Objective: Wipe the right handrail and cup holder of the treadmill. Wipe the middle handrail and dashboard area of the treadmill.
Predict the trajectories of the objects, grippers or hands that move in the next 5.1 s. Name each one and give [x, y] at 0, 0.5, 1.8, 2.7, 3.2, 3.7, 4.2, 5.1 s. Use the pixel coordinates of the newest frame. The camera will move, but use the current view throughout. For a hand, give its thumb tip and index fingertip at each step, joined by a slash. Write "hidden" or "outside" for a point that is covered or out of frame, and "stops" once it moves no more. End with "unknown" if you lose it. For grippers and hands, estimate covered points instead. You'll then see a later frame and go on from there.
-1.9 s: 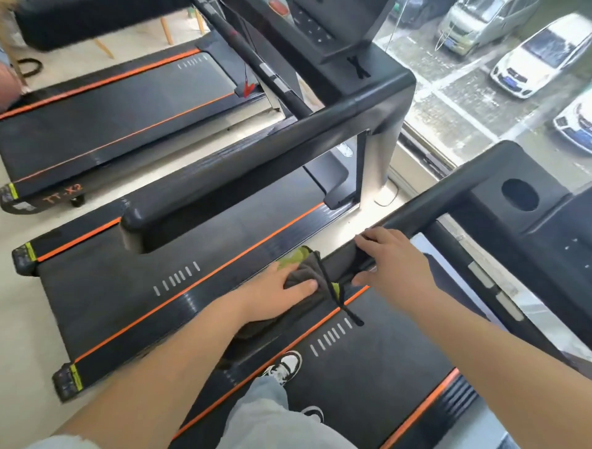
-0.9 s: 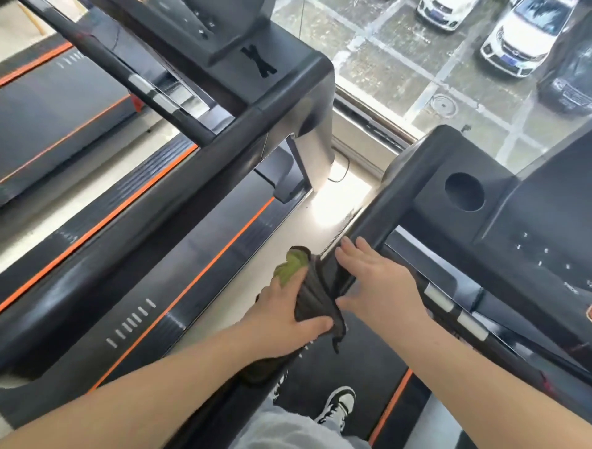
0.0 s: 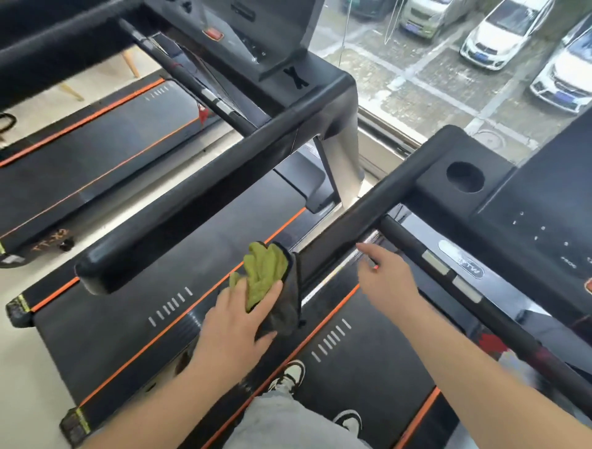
green and dark gray cleaning cloth: [266, 282] [348, 219] [324, 279] [283, 317] [229, 373] [344, 243] [224, 329] [188, 368]
left hand: [275, 337]/[276, 282] [349, 256]/[378, 221] [244, 284]/[265, 275] [204, 324]/[225, 309] [176, 335]/[192, 309] [225, 294]/[240, 269] [159, 337]/[167, 319] [203, 362]/[181, 351]
right hand: [365, 261]/[356, 244] [389, 265]/[370, 266] [327, 255]/[313, 261] [289, 279]/[271, 292] [227, 340]/[209, 355] [308, 253]/[351, 250] [183, 399]/[184, 345] [265, 349]/[261, 327]

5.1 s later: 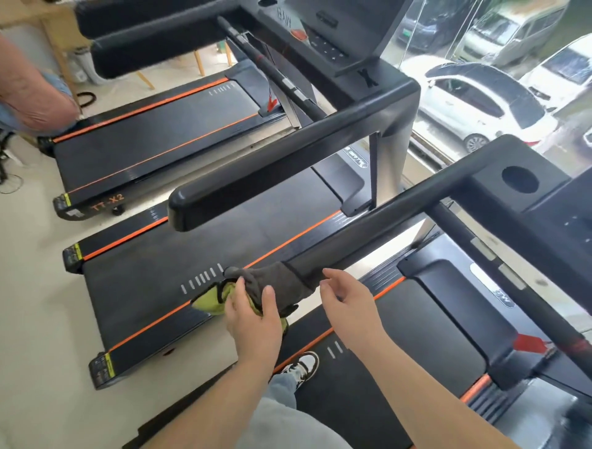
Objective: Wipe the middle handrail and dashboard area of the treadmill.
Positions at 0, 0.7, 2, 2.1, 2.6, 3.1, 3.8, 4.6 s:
green and dark gray cleaning cloth: [254, 292] [377, 212] [459, 234] [479, 261] [460, 236] [456, 235] [460, 239] [461, 286]
left hand: [270, 287]/[247, 279] [401, 233]/[408, 198] [476, 285]/[497, 274] [477, 318]/[506, 306] [480, 277]/[502, 271] [461, 246]/[467, 240] [448, 243]/[464, 235] [453, 245]/[454, 263]
right hand: [326, 282]/[322, 267] [430, 242]/[429, 229] [540, 321]/[546, 318] [540, 318]/[547, 316] [542, 319]/[547, 316] [538, 314]/[544, 313] [537, 317]/[542, 313] [538, 320]/[544, 318]

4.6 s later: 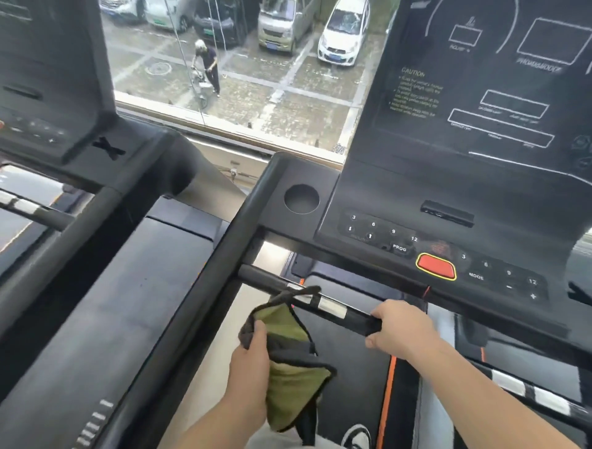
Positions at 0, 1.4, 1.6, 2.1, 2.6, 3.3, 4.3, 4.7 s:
green and dark gray cleaning cloth: [289, 361] [349, 344] [288, 326] [279, 257] [284, 278] [345, 314] [396, 341] [421, 414]
left hand: [263, 319]/[276, 333] [352, 299]/[343, 321] [300, 298]/[278, 299] [305, 267]/[281, 270] [298, 283]/[282, 272] [394, 310]/[369, 309] [397, 312]/[385, 317] [389, 363]/[387, 364]
right hand: [368, 339]/[374, 329] [366, 340]/[375, 329] [365, 342]/[373, 327] [367, 341]/[374, 330] [364, 341]/[373, 329] [450, 375]/[457, 354] [454, 369]/[454, 356] [457, 368]/[460, 362]

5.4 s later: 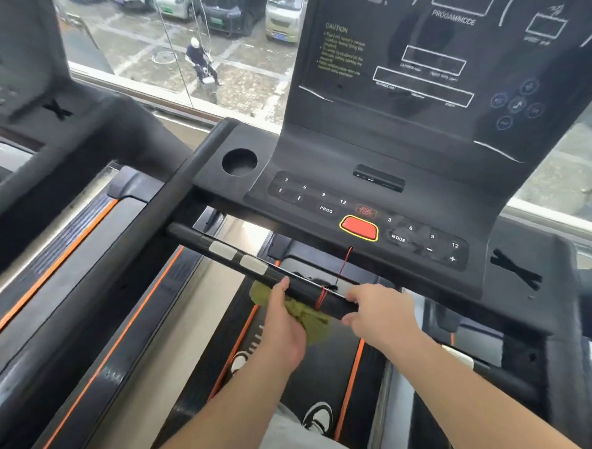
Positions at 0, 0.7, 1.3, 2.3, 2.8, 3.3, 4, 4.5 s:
green and dark gray cleaning cloth: [294, 310] [314, 335] [311, 352] [371, 337] [388, 338] [389, 313] [457, 364] [483, 362]
left hand: [291, 281]/[305, 285] [306, 331]/[314, 317] [310, 343]/[309, 328] [384, 338]/[398, 308] [381, 326]/[391, 312] [385, 318]/[402, 302] [443, 372]/[461, 345] [479, 383]/[480, 344]
right hand: [347, 312]/[348, 302] [348, 312]/[353, 309] [410, 344]/[408, 341] [409, 334]/[410, 329] [414, 336]/[416, 334] [431, 359]/[434, 333] [471, 376]/[471, 365] [483, 374]/[471, 366]

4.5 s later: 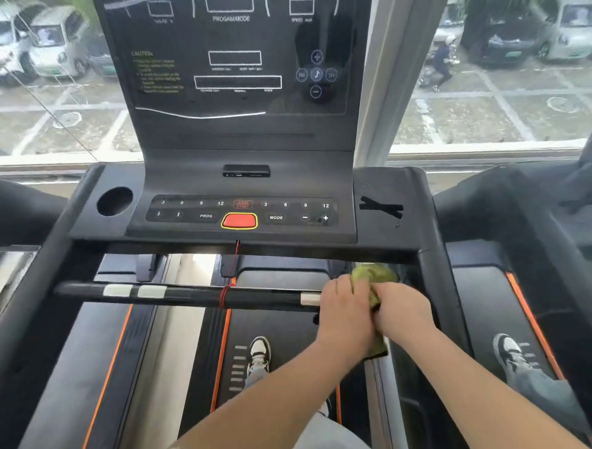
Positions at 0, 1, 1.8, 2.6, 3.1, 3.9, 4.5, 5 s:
green and dark gray cleaning cloth: [370, 294] [322, 288] [411, 303] [411, 308] [401, 309] [322, 368] [398, 339] [410, 352]
left hand: [371, 313]/[364, 280] [330, 287]/[327, 280] [412, 297]/[410, 289] [411, 287]/[409, 282] [397, 290]/[394, 287] [301, 339]/[312, 343] [377, 323]/[392, 315] [395, 339]/[408, 331]
right hand: [372, 304]/[365, 302] [422, 302]/[429, 283] [434, 312]/[452, 318] [434, 310]/[455, 314] [433, 311]/[453, 313] [409, 322]/[418, 291] [425, 327]/[444, 288] [433, 324]/[443, 293]

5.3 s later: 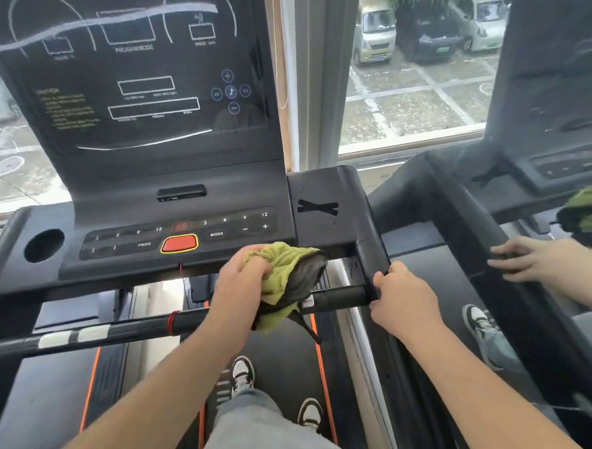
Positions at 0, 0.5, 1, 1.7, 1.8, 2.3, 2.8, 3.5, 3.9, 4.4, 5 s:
green and dark gray cleaning cloth: [285, 280] [352, 280] [290, 227] [339, 215] [325, 182] [322, 172] [334, 176] [330, 187] [319, 207] [326, 195] [345, 165]
left hand: [263, 268]/[278, 256] [359, 306]/[361, 276] [287, 231]/[298, 217] [326, 233]/[339, 210] [314, 196]/[321, 173] [306, 174]/[310, 165] [327, 186]/[331, 156] [336, 209]/[331, 193] [321, 223]/[318, 213] [329, 213]/[330, 198] [351, 171]/[347, 159]
right hand: [373, 302]/[377, 287] [379, 293]/[379, 272] [362, 222]/[375, 204] [364, 224]/[370, 203] [361, 221]/[372, 205] [362, 223]/[371, 212] [362, 221]/[371, 209] [361, 223]/[371, 201] [399, 226]/[393, 226] [360, 253]/[364, 241] [360, 250]/[374, 233]

